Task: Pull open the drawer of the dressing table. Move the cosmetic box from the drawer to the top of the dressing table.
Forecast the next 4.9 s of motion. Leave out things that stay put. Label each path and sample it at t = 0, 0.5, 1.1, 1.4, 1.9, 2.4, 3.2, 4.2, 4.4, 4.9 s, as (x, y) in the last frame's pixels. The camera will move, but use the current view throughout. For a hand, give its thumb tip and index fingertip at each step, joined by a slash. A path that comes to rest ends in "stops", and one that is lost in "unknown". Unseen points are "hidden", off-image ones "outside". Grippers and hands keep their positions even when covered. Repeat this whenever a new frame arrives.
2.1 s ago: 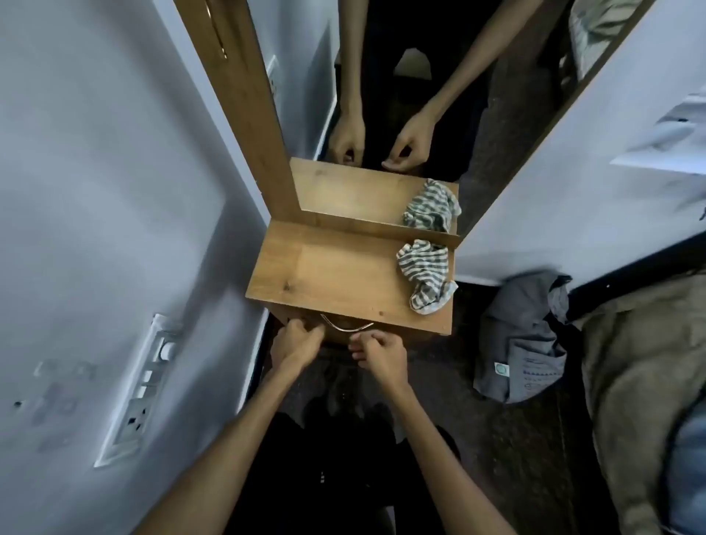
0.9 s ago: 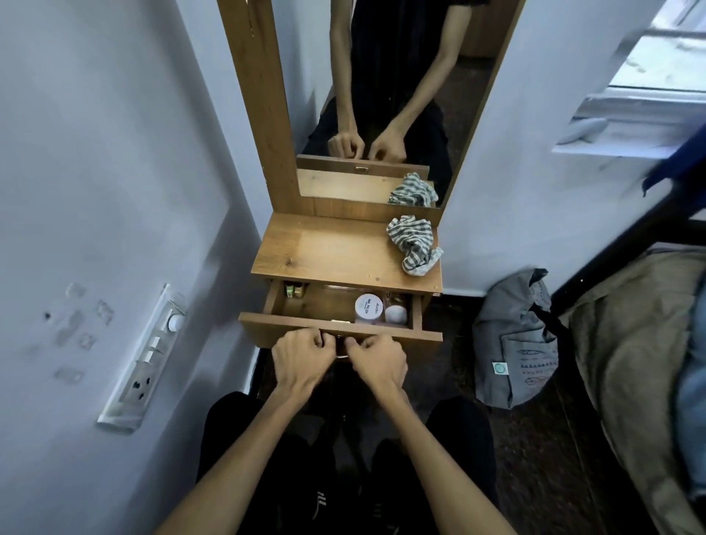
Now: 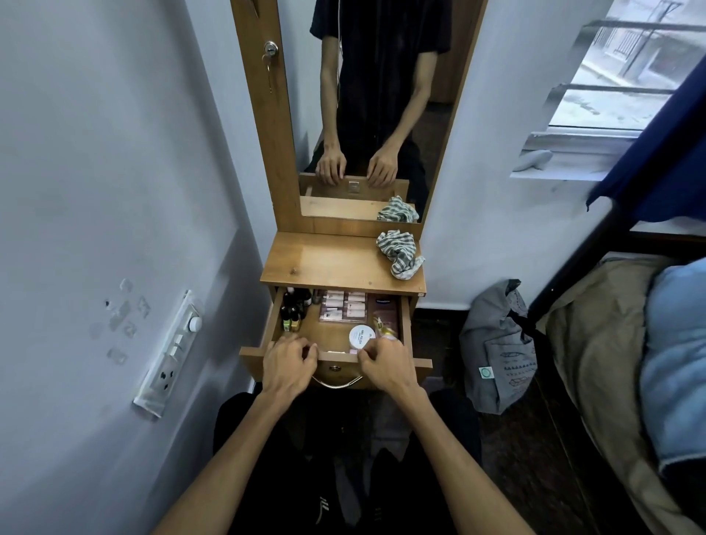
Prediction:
wooden drawer: (336, 340) (335, 358) stops
clear pink cosmetic box: (343, 307) (343, 307) (343, 307) (336, 316) (338, 310) (341, 321) (347, 277) (352, 244) stops
left hand: (313, 343)/(310, 348) (307, 369)/(304, 385) (315, 357)/(315, 364) (333, 343)/(326, 338) (336, 337)/(326, 326) (332, 329)/(325, 324) (323, 283)/(323, 278) (331, 264)/(329, 251) (331, 272)/(325, 250) (295, 291)/(301, 280)
right hand: (361, 348)/(363, 356) (355, 373)/(368, 380) (354, 363)/(357, 355) (350, 342)/(347, 338) (350, 336)/(357, 327) (364, 327)/(366, 329) (374, 285)/(376, 282) (359, 270)/(362, 256) (358, 271)/(360, 257) (363, 310)/(357, 307)

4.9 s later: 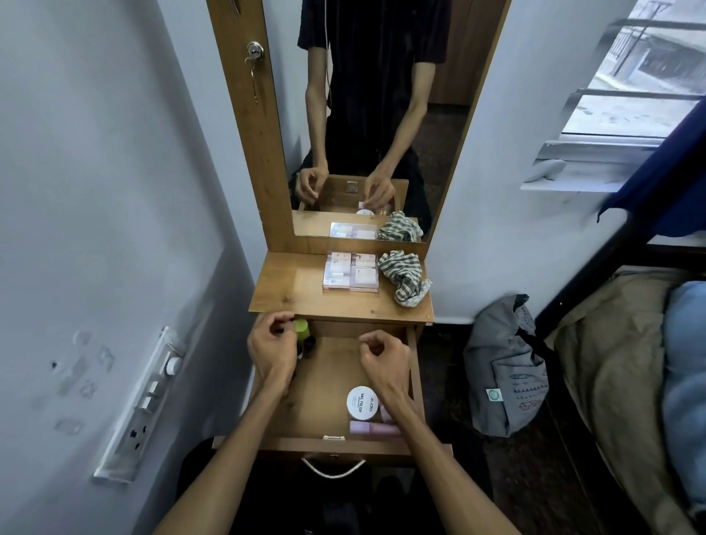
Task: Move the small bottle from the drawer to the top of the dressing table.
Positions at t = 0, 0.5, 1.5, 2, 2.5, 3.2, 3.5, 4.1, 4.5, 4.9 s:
small green-label bottle with black cap: (270, 390) (270, 390) (270, 394) (289, 325) (303, 259) (310, 252) stops
small yellow-label bottle with black cap: (282, 387) (282, 387) (280, 394) (300, 328) (311, 258) (317, 249) stops
left hand: (288, 325)/(294, 314) (260, 383)/(265, 373) (271, 389)/(272, 380) (288, 313)/(291, 307) (302, 248)/(302, 243) (311, 237)/(310, 231) (309, 246)/(307, 229) (272, 314)/(280, 309) (271, 367)/(275, 355) (273, 368)/(273, 357)
right hand: (365, 345)/(358, 343) (292, 386)/(292, 372) (281, 386)/(280, 373) (299, 315)/(301, 308) (310, 252)/(311, 248) (317, 241)/(318, 235) (322, 246)/(318, 232) (301, 318)/(295, 313) (286, 365)/(283, 349) (282, 369)/(284, 352)

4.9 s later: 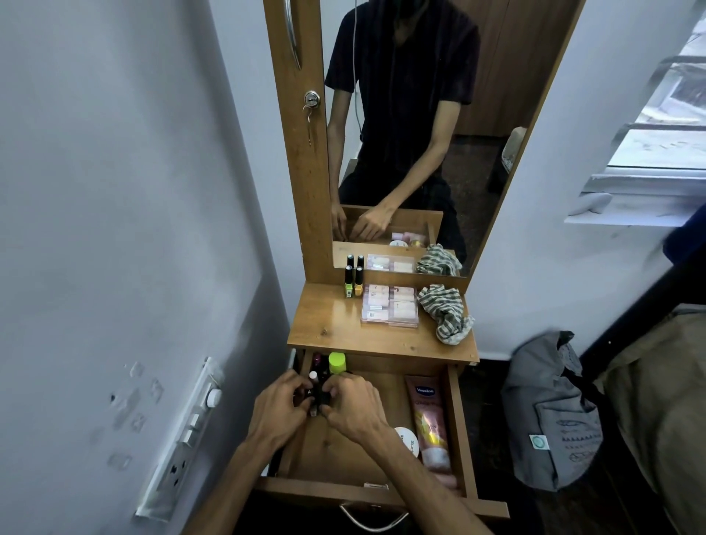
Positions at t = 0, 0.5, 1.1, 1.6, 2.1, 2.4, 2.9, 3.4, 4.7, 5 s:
small clear bottle with black cap: (311, 404) (316, 405) (332, 306) (338, 281) stops
dark bottle with glossy black cap: (324, 398) (337, 397) (351, 304) (356, 288) stops
small brown glass bottle with black cap: (328, 375) (328, 375) (328, 375) (328, 375) (328, 375) (328, 375) (328, 375) (321, 384) (322, 315) (328, 292)
small glass bottle with black cap: (346, 380) (346, 380) (346, 380) (346, 380) (346, 380) (346, 380) (346, 380) (347, 376) (353, 305) (346, 291)
left hand: (312, 404)/(312, 392) (309, 399)/(311, 391) (333, 296)/(332, 289) (337, 274)/(338, 265) (340, 277)/(338, 259) (329, 287)/(330, 268) (323, 379)/(324, 371) (327, 387)/(323, 379) (326, 318)/(320, 310) (329, 295)/(329, 285)
right hand: (321, 406)/(323, 387) (338, 395)/(342, 384) (348, 304)/(352, 295) (352, 285)/(354, 275) (356, 286)/(358, 268) (362, 301)/(362, 293) (349, 380)/(358, 375) (345, 378)/(351, 372) (350, 307)/(354, 306) (344, 290)/(346, 283)

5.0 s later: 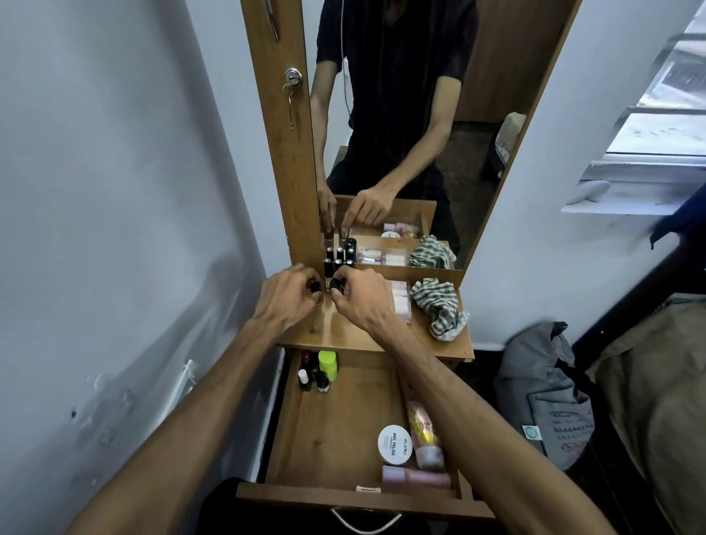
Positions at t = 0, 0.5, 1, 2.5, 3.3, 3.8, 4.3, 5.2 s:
dark nail polish bottle with white cap: (303, 379) (303, 379) (303, 379) (302, 383) (320, 313) (334, 295) stops
small black bottle with white label: (322, 382) (322, 382) (322, 382) (324, 386) (347, 306) (346, 297) stops
left hand: (318, 292)/(317, 280) (321, 285)/(321, 274) (324, 288)/(323, 269) (305, 383)/(302, 382) (318, 310)/(316, 305) (334, 291)/(334, 285) (332, 293)/(330, 278) (312, 372)/(311, 359)
right hand: (333, 287)/(336, 279) (334, 282)/(338, 274) (336, 280)/(339, 277) (322, 385)/(330, 386) (342, 305)/(348, 306) (344, 293)/(346, 293) (351, 298)/(351, 289) (318, 366)/(337, 360)

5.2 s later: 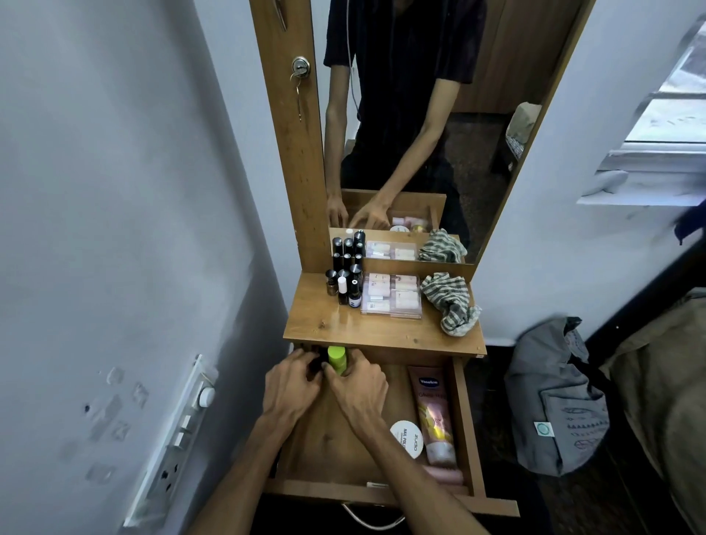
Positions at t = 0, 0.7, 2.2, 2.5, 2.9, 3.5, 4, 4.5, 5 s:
lime green bottle: (338, 359) (352, 358) (317, 261) stops
small amber bottle with black cap: (316, 365) (317, 367) (307, 286) (314, 281) stops
left hand: (321, 367)/(319, 354) (324, 369)/(319, 357) (312, 292)/(308, 283) (315, 288)/(312, 277) (317, 284)/(312, 270) (306, 288)/(303, 277) (315, 369)/(316, 363) (312, 365)/(314, 349) (309, 370)/(312, 357)
right hand: (326, 361)/(345, 355) (340, 361)/(356, 355) (316, 254)/(326, 251) (321, 258)/(330, 252) (320, 261)/(330, 253) (330, 283)/(328, 284) (334, 374)/(335, 363) (328, 362)/(327, 350) (320, 365)/(323, 356)

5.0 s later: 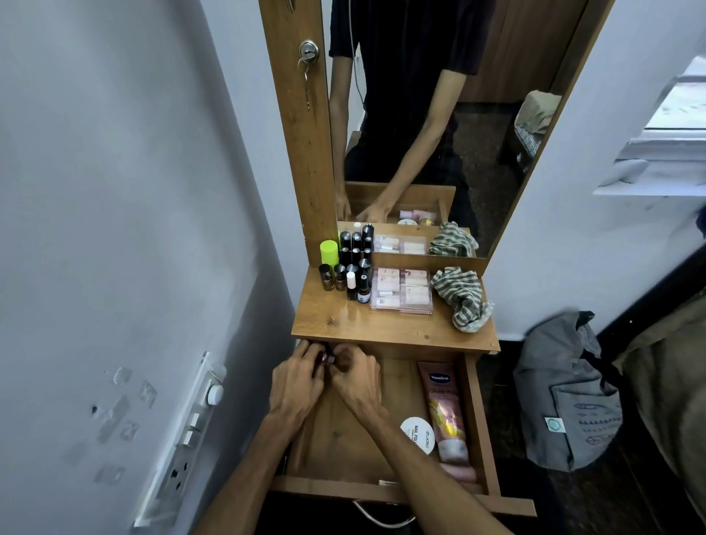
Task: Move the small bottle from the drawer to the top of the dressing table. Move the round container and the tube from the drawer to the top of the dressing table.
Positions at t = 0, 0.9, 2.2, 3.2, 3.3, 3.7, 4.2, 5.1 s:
pink-red lip balm stick: (323, 359) (316, 316) (331, 283) stops
small pinkish bottle with black cap: (332, 360) (341, 302) (342, 279) (342, 287) stops
round white container: (417, 436) (417, 436) (417, 436) (417, 436) (417, 436) (415, 439) (391, 410) (357, 316)
left hand: (319, 367)/(322, 354) (318, 320)/(314, 307) (332, 284)/(326, 271) (367, 381)/(370, 376) (383, 408)/(387, 400) (380, 426)/(386, 412) (375, 405)/(375, 392) (349, 331)/(340, 312)
right hand: (330, 362)/(333, 353) (337, 304)/(340, 289) (339, 280)/(338, 268) (413, 414)/(413, 397) (416, 430)/(414, 409) (417, 443)/(419, 425) (390, 405)/(400, 397) (370, 318)/(372, 312)

